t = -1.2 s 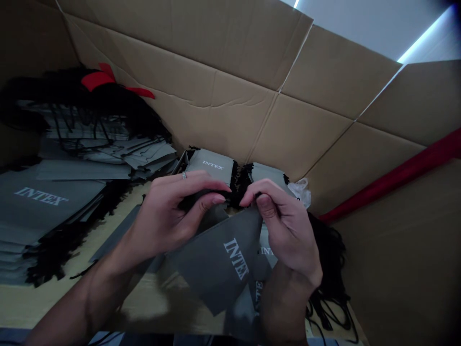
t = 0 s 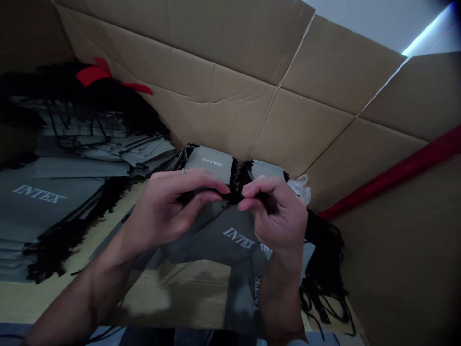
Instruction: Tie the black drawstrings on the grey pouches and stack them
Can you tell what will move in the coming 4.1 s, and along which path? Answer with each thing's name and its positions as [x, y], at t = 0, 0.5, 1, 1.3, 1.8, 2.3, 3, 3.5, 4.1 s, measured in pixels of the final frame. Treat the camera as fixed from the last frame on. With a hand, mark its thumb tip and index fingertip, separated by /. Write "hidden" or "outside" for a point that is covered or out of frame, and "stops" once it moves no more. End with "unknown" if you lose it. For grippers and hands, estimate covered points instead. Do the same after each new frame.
grey drawstring pouch: [198, 235] [202, 236] [206, 236] [197, 265] [192, 285] [210, 234] [214, 225] [204, 237] [211, 227]
grey INTEX pouch: [229, 242] [232, 255] [230, 250] [228, 265] [238, 290] [234, 266] [226, 264] [228, 253] [229, 245]
left hand: [221, 193]/[230, 197] [230, 203]/[223, 192] [224, 203]/[229, 205] [225, 212]/[218, 227] [223, 212]/[223, 231] [219, 199]/[227, 198] [222, 195]/[225, 194] [227, 191]/[225, 194] [218, 201]/[226, 202]
right hand: [235, 196]/[243, 198] [220, 212]/[230, 194] [218, 212]/[227, 200] [218, 219]/[226, 209] [232, 212]/[232, 203] [239, 199]/[246, 189] [232, 194]/[238, 190] [231, 194]/[237, 190] [236, 207]/[231, 201]

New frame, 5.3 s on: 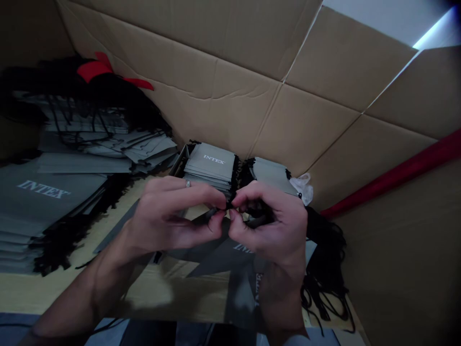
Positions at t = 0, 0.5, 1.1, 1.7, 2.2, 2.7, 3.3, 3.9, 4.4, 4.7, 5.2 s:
grey drawstring pouch: [202, 245] [200, 253] [213, 226] [198, 272] [217, 232] [222, 216] [214, 240] [202, 267] [214, 240] [204, 231] [204, 226]
grey INTEX pouch: [230, 255] [231, 260] [236, 250] [242, 277] [250, 271] [244, 271] [243, 272] [248, 277] [273, 264] [233, 238] [232, 231]
left hand: [221, 210]/[226, 210] [224, 212]/[223, 209] [230, 199]/[238, 200] [232, 213]/[216, 230] [226, 203]/[228, 210] [222, 199]/[233, 188] [232, 203]/[231, 199] [230, 204]/[220, 199] [228, 190]/[228, 182] [224, 187]/[231, 182] [224, 187]/[233, 182]
right hand: [233, 212]/[234, 211] [233, 213]/[235, 210] [237, 201]/[245, 185] [224, 226]/[234, 211] [224, 218]/[239, 185] [238, 193]/[242, 190] [229, 196]/[233, 198] [225, 197]/[228, 198] [273, 183]/[262, 194] [253, 188]/[253, 179] [232, 189]/[251, 192]

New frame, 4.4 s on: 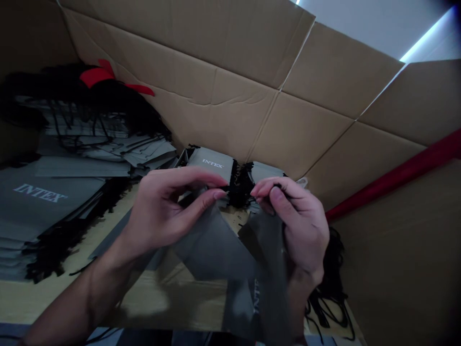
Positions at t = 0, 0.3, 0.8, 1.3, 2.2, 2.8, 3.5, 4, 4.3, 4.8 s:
grey drawstring pouch: [212, 245] [203, 236] [203, 231] [207, 227] [194, 275] [200, 242] [152, 235] [140, 242] [142, 241] [141, 234]
grey INTEX pouch: [270, 269] [231, 243] [230, 236] [232, 254] [224, 266] [226, 272] [205, 268] [191, 262] [192, 268] [187, 257]
left hand: [227, 195]/[227, 188] [223, 192]/[230, 188] [223, 192]/[232, 188] [225, 197]/[221, 189] [223, 218]/[216, 238] [228, 215]/[234, 208] [145, 210]/[140, 212] [136, 221]/[131, 214] [138, 222]/[132, 214] [134, 221]/[128, 213]
right hand: [270, 188]/[260, 199] [251, 193]/[251, 184] [230, 194]/[249, 197] [222, 208]/[240, 189] [233, 209]/[234, 207] [249, 196]/[251, 196] [188, 214]/[194, 206] [168, 224]/[174, 215] [169, 226]/[176, 218] [167, 218]/[173, 209]

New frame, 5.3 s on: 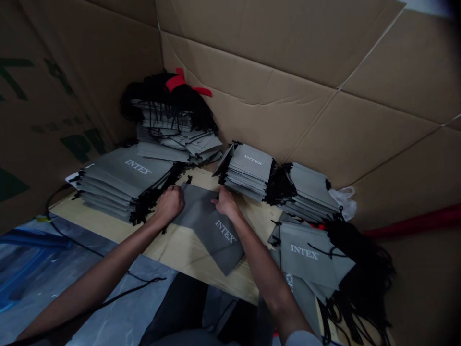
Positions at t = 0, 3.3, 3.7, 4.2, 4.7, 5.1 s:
grey drawstring pouch: [190, 207] hidden [219, 195] stops
grey INTEX pouch: [220, 236] [295, 230] [270, 233] [299, 234] [291, 224] [282, 236]
grey drawstring pouch: hidden [285, 184] [284, 175] [287, 209] [280, 207] [269, 220]
right hand: [212, 200]/[216, 194] [313, 187]/[316, 189] [270, 193]/[262, 192] [313, 197]/[310, 198] [301, 193]/[301, 192] [294, 203]/[292, 200]

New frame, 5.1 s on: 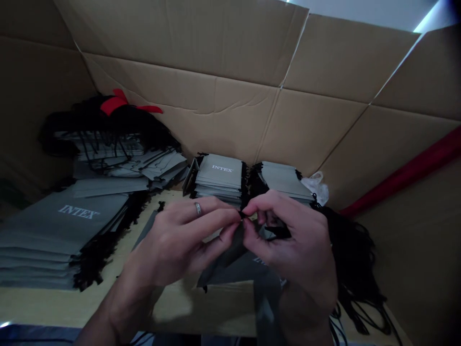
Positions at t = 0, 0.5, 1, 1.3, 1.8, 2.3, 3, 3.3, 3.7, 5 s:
grey INTEX pouch: [241, 269] [235, 271] [237, 260] [249, 273] [247, 285] [252, 290] [249, 287] [249, 286] [264, 282] [237, 260]
grey drawstring pouch: [223, 252] [220, 244] [215, 228] [223, 232] [220, 245] [225, 233] [226, 231] [225, 228] [224, 228] [229, 223]
left hand: [231, 224]/[241, 223] [230, 227]/[237, 228] [236, 214]/[242, 212] [235, 211]/[242, 212] [243, 218]/[248, 205] [237, 214]/[245, 210] [236, 210]/[244, 211] [229, 208]/[235, 216] [226, 205]/[229, 217] [231, 205]/[238, 213]
right hand: [251, 219]/[246, 218] [246, 222]/[242, 221] [249, 211]/[247, 210] [251, 205]/[252, 203] [248, 202]/[248, 206] [244, 204]/[247, 201] [247, 200]/[250, 202] [242, 205]/[248, 206] [245, 208]/[249, 200] [245, 202]/[252, 198]

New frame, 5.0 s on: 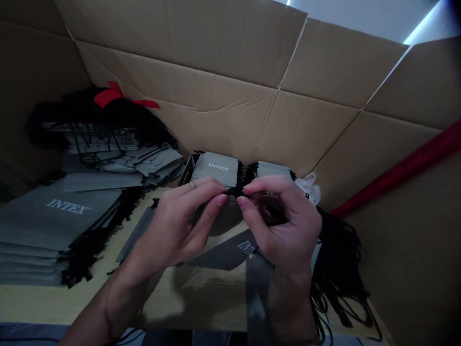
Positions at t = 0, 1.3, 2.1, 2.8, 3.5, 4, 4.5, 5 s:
grey INTEX pouch: [230, 255] [230, 271] [229, 262] [246, 277] [249, 284] [254, 285] [251, 280] [246, 271]
grey drawstring pouch: [223, 219] [208, 252] [208, 246] [219, 230] [209, 263] [223, 241] [219, 230] [220, 225]
left hand: [226, 201]/[233, 209] [227, 214]/[222, 215] [237, 209]/[231, 198] [229, 212]/[237, 212] [233, 223]/[227, 245] [234, 222]/[231, 240] [231, 208]/[233, 218] [235, 208]/[241, 195]
right hand: [240, 199]/[246, 195] [235, 214]/[237, 210] [238, 199]/[243, 197] [231, 214]/[237, 206] [236, 224]/[246, 217] [231, 225]/[240, 216] [234, 211]/[244, 192] [243, 197]/[248, 197]

